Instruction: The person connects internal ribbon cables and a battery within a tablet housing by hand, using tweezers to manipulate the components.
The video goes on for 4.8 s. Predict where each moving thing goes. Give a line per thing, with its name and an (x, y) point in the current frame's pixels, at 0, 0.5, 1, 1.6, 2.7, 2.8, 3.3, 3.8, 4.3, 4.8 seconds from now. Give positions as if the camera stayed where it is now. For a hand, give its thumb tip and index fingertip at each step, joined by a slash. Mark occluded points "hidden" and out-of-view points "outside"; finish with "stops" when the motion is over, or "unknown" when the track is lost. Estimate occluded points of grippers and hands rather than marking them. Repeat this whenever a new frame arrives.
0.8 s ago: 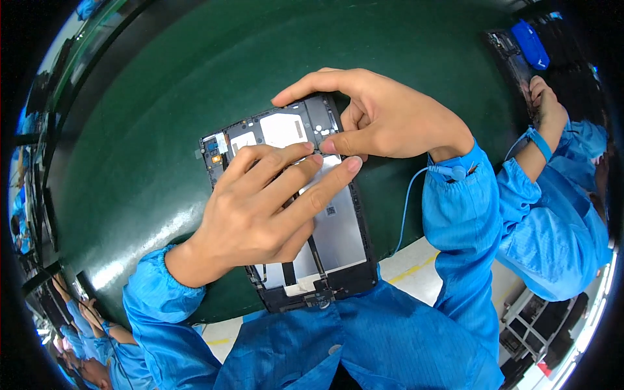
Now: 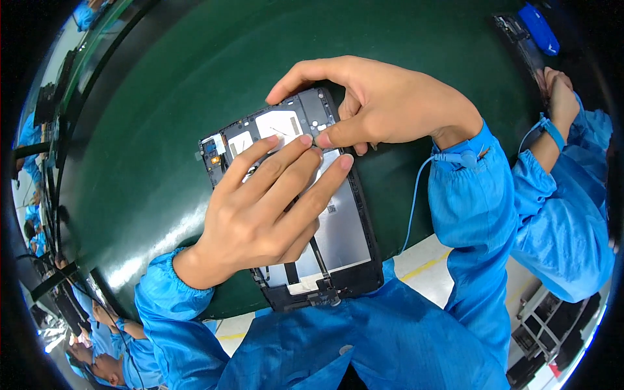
open black tablet housing: (292, 200) (294, 202) (296, 204) (302, 201) (292, 210) (289, 205) (303, 206) stops
left hand: (302, 205)/(341, 161) (305, 203)/(332, 168) (306, 202)/(317, 172) (322, 201)/(322, 165) (248, 271)/(255, 245) (246, 276)/(257, 250) (251, 287)/(259, 256) (253, 282)/(257, 258) (258, 285)/(262, 257) (261, 274)/(261, 258)
right hand: (322, 144)/(283, 103) (319, 142)/(281, 108) (307, 126)/(285, 108) (307, 118)/(285, 100) (279, 200)/(265, 200) (276, 187)/(264, 192) (265, 197)/(264, 195) (276, 208)/(280, 206) (277, 198)/(284, 198) (253, 191)/(252, 190)

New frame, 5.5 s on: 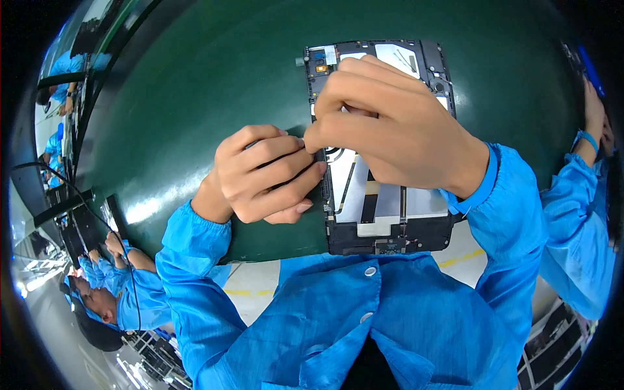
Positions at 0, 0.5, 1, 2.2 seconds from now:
left hand: (305, 191)/(314, 165) (304, 194)/(317, 158) (316, 185)/(319, 157) (312, 149)/(316, 124)
right hand: (339, 131)/(322, 139) (342, 118)/(342, 110) (332, 118)/(339, 107) (331, 97)/(332, 86)

